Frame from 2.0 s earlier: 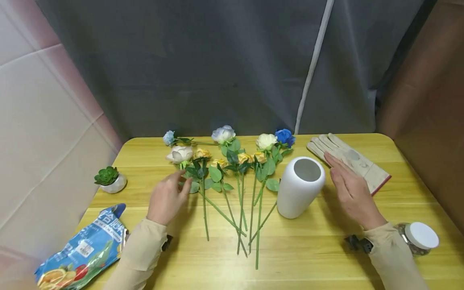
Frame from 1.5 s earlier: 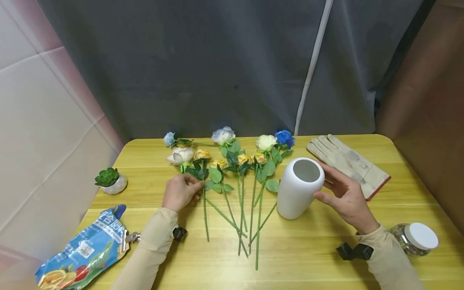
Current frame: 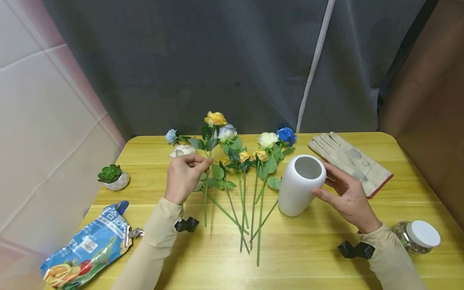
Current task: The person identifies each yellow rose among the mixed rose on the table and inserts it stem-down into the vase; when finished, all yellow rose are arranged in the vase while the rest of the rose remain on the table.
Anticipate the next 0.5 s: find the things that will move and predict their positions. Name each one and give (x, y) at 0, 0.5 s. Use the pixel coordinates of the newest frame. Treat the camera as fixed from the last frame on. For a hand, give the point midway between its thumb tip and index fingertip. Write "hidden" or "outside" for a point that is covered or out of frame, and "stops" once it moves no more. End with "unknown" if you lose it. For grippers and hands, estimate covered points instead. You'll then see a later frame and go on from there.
yellow rose: (215, 119) (255, 63)
left hand: (202, 162) (242, 133)

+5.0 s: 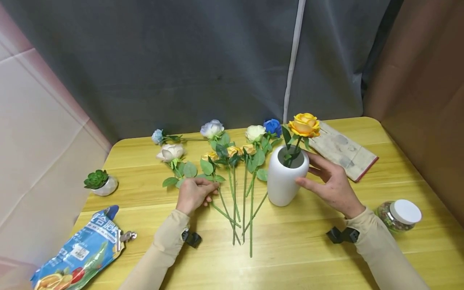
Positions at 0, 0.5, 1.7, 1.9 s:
yellow rose: (210, 156) (209, 131) (219, 52) (219, 51)
left hand: (208, 185) (209, 164) (237, 108) (235, 108)

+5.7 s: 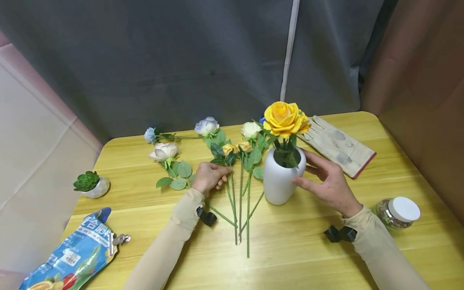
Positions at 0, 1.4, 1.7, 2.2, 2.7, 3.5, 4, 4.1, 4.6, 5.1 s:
yellow rose: (229, 149) (134, 61) (146, 61) (237, 78) (265, 110) (269, 133) (271, 138) stops
yellow rose: (245, 147) (245, 147) (245, 147) (245, 147) (245, 147) (245, 147) (245, 147) (245, 147) (245, 147) (232, 153)
left hand: (222, 169) (169, 99) (183, 99) (243, 118) (259, 144) (252, 155) (241, 155) (234, 158) (223, 164) (228, 168)

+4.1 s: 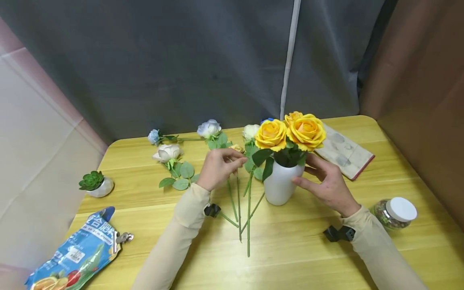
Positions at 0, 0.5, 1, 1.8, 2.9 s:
yellow rose: (236, 148) (236, 148) (235, 151) (209, 105) (194, 110)
left hand: (236, 158) (225, 165) (230, 169) (213, 133) (216, 131)

